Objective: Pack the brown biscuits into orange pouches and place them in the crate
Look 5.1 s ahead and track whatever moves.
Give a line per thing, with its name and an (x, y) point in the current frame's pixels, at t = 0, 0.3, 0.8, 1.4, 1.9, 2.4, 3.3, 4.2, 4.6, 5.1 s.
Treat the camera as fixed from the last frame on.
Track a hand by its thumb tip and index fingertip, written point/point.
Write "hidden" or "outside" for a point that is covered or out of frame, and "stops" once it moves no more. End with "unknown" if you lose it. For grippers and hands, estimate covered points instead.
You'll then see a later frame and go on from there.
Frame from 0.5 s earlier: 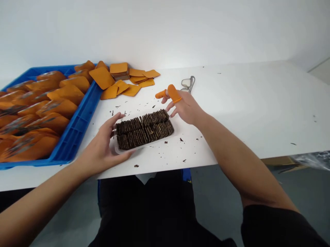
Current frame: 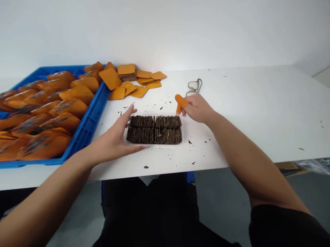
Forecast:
clear tray of brown biscuits: (154, 131) (161, 129) (160, 128) (154, 123) (152, 124) (152, 129) (152, 136) stops
orange foil-lined pouch: (139, 92) (139, 92) (139, 92) (139, 92) (139, 92) (139, 92) (139, 92) (138, 69) (166, 108) (160, 117)
left hand: (146, 146)/(134, 106) (153, 147)/(143, 110) (153, 146)/(140, 107) (151, 142)/(137, 107) (150, 141)/(136, 106) (150, 148)/(138, 109) (129, 94)/(122, 75) (136, 75)/(138, 86) (160, 114)/(161, 114) (167, 128)/(154, 96)
right hand: (174, 96)/(177, 114) (175, 99)/(179, 110) (179, 101)/(178, 112) (173, 107)/(166, 105) (177, 101)/(170, 106) (183, 99)/(174, 108) (179, 100)/(178, 99) (181, 97)/(178, 91) (170, 115)/(162, 107) (164, 118)/(164, 119)

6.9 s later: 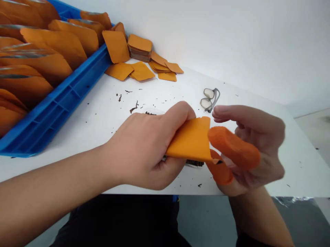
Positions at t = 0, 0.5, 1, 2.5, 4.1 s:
orange foil-lined pouch: (192, 141) (205, 125) (206, 120) (199, 140) (212, 171)
left hand: (177, 146)/(184, 133) (188, 142)/(186, 123) (181, 133)/(190, 101) (190, 145)/(213, 110) (181, 163)/(190, 159)
right hand: (193, 143)/(204, 121) (216, 185)/(222, 113) unknown

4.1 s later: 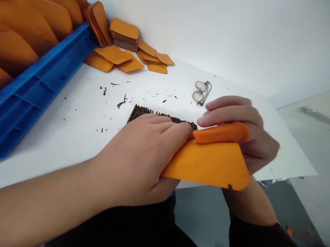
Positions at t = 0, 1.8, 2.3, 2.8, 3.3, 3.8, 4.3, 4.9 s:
orange foil-lined pouch: (206, 163) (187, 138) (189, 133) (188, 127) (188, 138) (187, 139) (189, 151) (181, 143)
left hand: (174, 158)/(183, 153) (177, 140)/(187, 122) (167, 144)/(189, 117) (169, 141)/(189, 109) (178, 148)/(194, 114) (177, 147)/(194, 116) (177, 150)/(193, 128) (173, 145)/(189, 132)
right hand: (204, 153)/(195, 142) (212, 174)/(197, 134) unknown

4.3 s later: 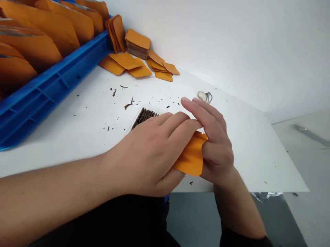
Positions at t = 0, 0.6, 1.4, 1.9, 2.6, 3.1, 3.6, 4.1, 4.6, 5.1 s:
orange foil-lined pouch: (191, 154) (184, 146) (187, 152) (190, 152) (179, 144) (173, 138) (176, 140) (176, 144) stops
left hand: (180, 153)/(195, 133) (177, 147)/(192, 136) (181, 155)/(197, 135) (188, 158)/(196, 135) (174, 145)/(187, 135) (173, 143)/(180, 136) (171, 144)/(182, 135) (175, 144)/(185, 136) (175, 143)/(185, 136) (176, 144)/(189, 133)
right hand: (186, 141)/(194, 157) (184, 148)/(179, 150) (188, 159)/(175, 167) (183, 159)/(176, 168) (186, 147)/(175, 152) (205, 150)/(192, 153) (201, 131)/(196, 123) (195, 148)/(190, 132) (193, 143)/(188, 132) (191, 142)/(189, 133)

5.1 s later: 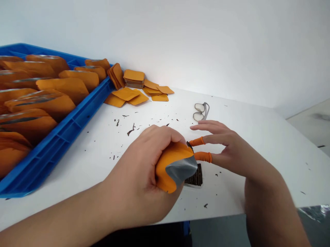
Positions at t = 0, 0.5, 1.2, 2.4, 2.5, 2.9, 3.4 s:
orange foil-lined pouch: (175, 167) (175, 167) (175, 165) (172, 150) (173, 150) (176, 159) (176, 159)
flat brown biscuit: hidden hidden (198, 147) (225, 163) (218, 167) (199, 166) (184, 158)
left hand: (174, 165)/(184, 152) (172, 167)/(184, 153) (169, 165)/(183, 150) (172, 159)/(176, 142) (172, 161)/(177, 145) (178, 169)/(183, 154) (176, 169)/(185, 157)
right hand: (194, 158)/(191, 148) (194, 154)/(187, 145) (200, 140)/(195, 138) (205, 180)/(200, 160) (204, 178)/(199, 158) (214, 163)/(204, 161) (198, 153)/(197, 147)

